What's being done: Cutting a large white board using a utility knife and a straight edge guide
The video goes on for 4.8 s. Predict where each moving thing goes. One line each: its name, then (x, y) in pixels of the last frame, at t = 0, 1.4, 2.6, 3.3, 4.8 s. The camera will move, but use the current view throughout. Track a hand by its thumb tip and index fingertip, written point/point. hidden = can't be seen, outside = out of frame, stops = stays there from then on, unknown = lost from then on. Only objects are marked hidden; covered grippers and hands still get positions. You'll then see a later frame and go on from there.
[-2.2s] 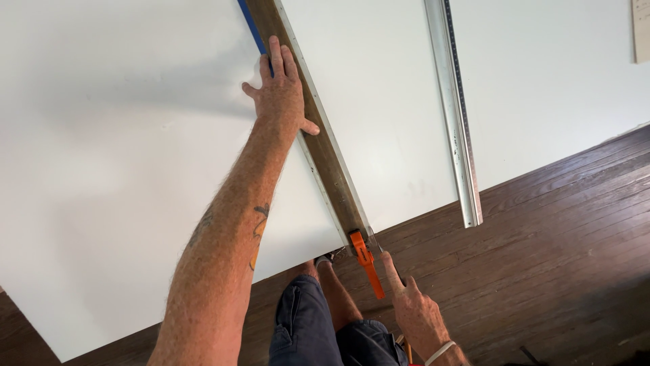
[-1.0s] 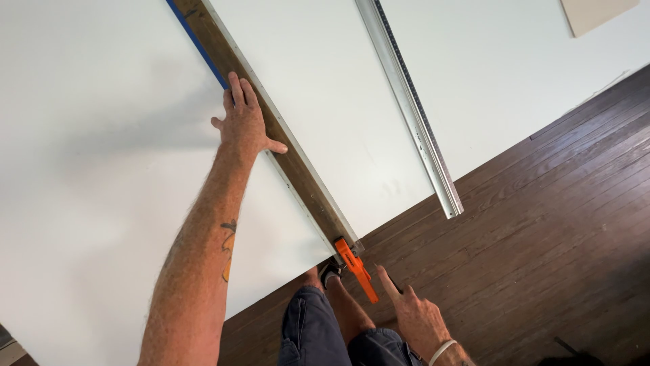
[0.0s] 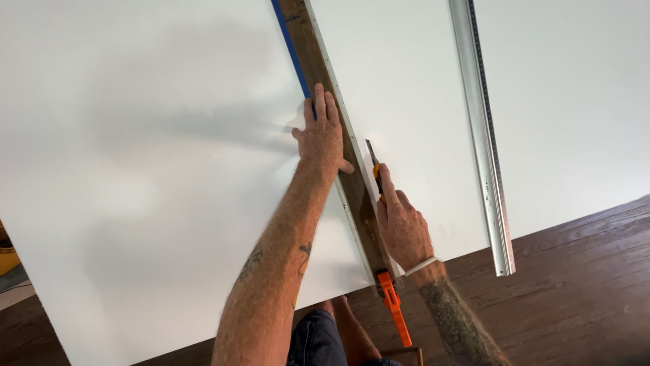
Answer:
yellow and black utility knife: (379, 177) (366, 172) stops
right hand: (380, 205)/(380, 165) (371, 198)/(367, 160) (370, 195)/(367, 157) (371, 195)/(366, 158) (372, 203)/(363, 159)

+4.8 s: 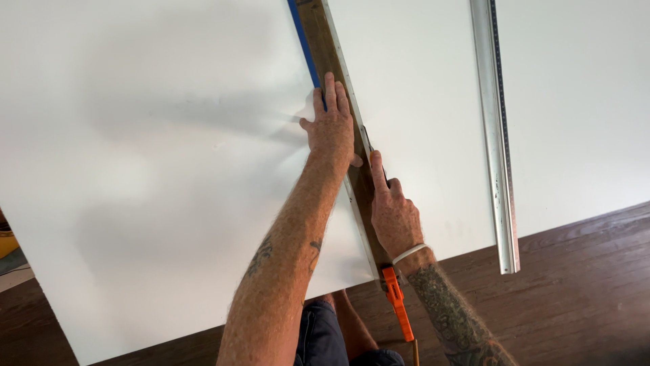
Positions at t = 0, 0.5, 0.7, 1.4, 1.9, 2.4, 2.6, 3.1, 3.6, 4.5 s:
yellow and black utility knife: (379, 167) (382, 169) (384, 176) (392, 201) (397, 218) (401, 233) (402, 234) (409, 248) stops
left hand: (356, 164)/(338, 88) (358, 165)/(339, 88) (358, 164)/(339, 89) (358, 166)/(339, 89) (358, 167)/(339, 89) (362, 168)/(337, 85) (362, 168)/(337, 86) (365, 169)/(339, 89) (379, 291)/(373, 283) (387, 260)/(384, 263)
right hand: (381, 198)/(375, 153) (385, 202)/(377, 155) (387, 207)/(378, 162) (393, 227)/(386, 186) (399, 246)/(394, 201) (414, 262)/(398, 224) (412, 264)/(399, 225) (422, 278)/(405, 237) (414, 282)/(408, 241) (412, 279)/(405, 243)

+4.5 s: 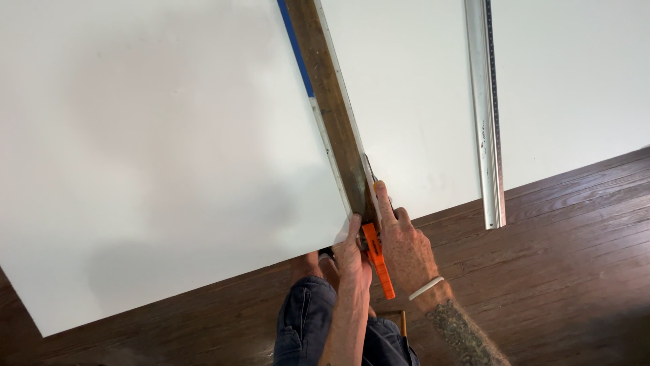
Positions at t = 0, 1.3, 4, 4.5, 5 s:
yellow and black utility knife: (383, 196) (394, 237) hidden hidden outside
left hand: (360, 207)/(358, 212) (356, 218)/(359, 219) (301, 65)/(260, 17) outside outside
right hand: (387, 227)/(380, 186) (408, 268)/(391, 229) unknown

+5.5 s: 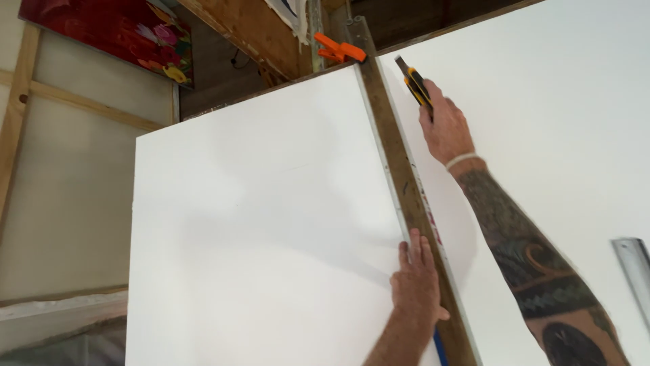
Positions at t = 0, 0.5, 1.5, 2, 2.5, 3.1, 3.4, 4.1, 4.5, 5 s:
yellow and black utility knife: (417, 88) (398, 70) (403, 75) (404, 71) (405, 73) (405, 78) (407, 80) (410, 88) (413, 91) (417, 99)
right hand: (425, 111)/(425, 82) (404, 90)/(405, 62) (411, 99)/(409, 65) (411, 97)/(410, 62) (411, 100)/(410, 65) (410, 105)/(409, 70) (411, 108)/(411, 73) (415, 115)/(413, 81) (417, 120)/(416, 85) (423, 129)/(422, 93)

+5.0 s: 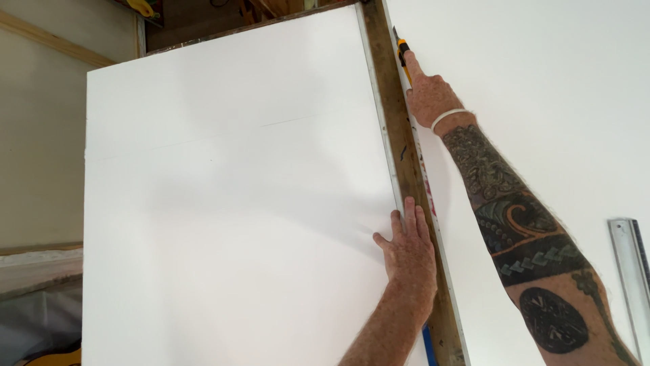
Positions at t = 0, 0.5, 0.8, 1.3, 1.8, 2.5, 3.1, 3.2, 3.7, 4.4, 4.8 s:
yellow and black utility knife: (405, 58) (414, 62) (385, 70) (391, 86) (393, 81) (412, 73) (397, 83) (394, 85) (395, 95) (396, 107) (397, 111)
left hand: (417, 277)/(417, 209) (429, 281)/(418, 199) (405, 274)/(391, 193) (396, 272)/(391, 196) (385, 264)/(390, 198) (405, 262)/(412, 198) (397, 265)/(398, 198) (392, 266)/(394, 198) (388, 258)/(389, 194) (383, 268)/(390, 198) (383, 269)/(390, 198)
right hand: (411, 92)/(410, 51) (418, 97)/(418, 55) (390, 103)/(391, 62) (395, 118)/(396, 80) (387, 116)/(395, 71) (414, 102)/(414, 63) (405, 109)/(399, 70) (401, 112)/(396, 72) (400, 120)/(394, 82) (399, 134)/(397, 96) (400, 136)/(399, 99)

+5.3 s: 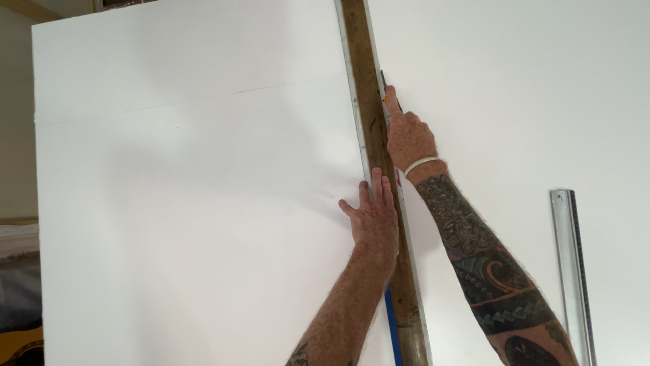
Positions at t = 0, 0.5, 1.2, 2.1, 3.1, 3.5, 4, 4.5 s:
yellow and black utility knife: (390, 102) (393, 114) (396, 128) (402, 154) (411, 190) (419, 213) (426, 241) (432, 268)
left hand: (379, 253)/(384, 184) (378, 254)/(383, 184) (381, 252)/(385, 182) (394, 252)/(387, 177) stops
right hand: (395, 128)/(392, 89) (397, 143)/(394, 101) (400, 157)/(396, 115) (408, 183)/(402, 142) (417, 222)/(410, 178) (422, 244)/(414, 202) (430, 271)/(421, 231) (437, 300)/(428, 258)

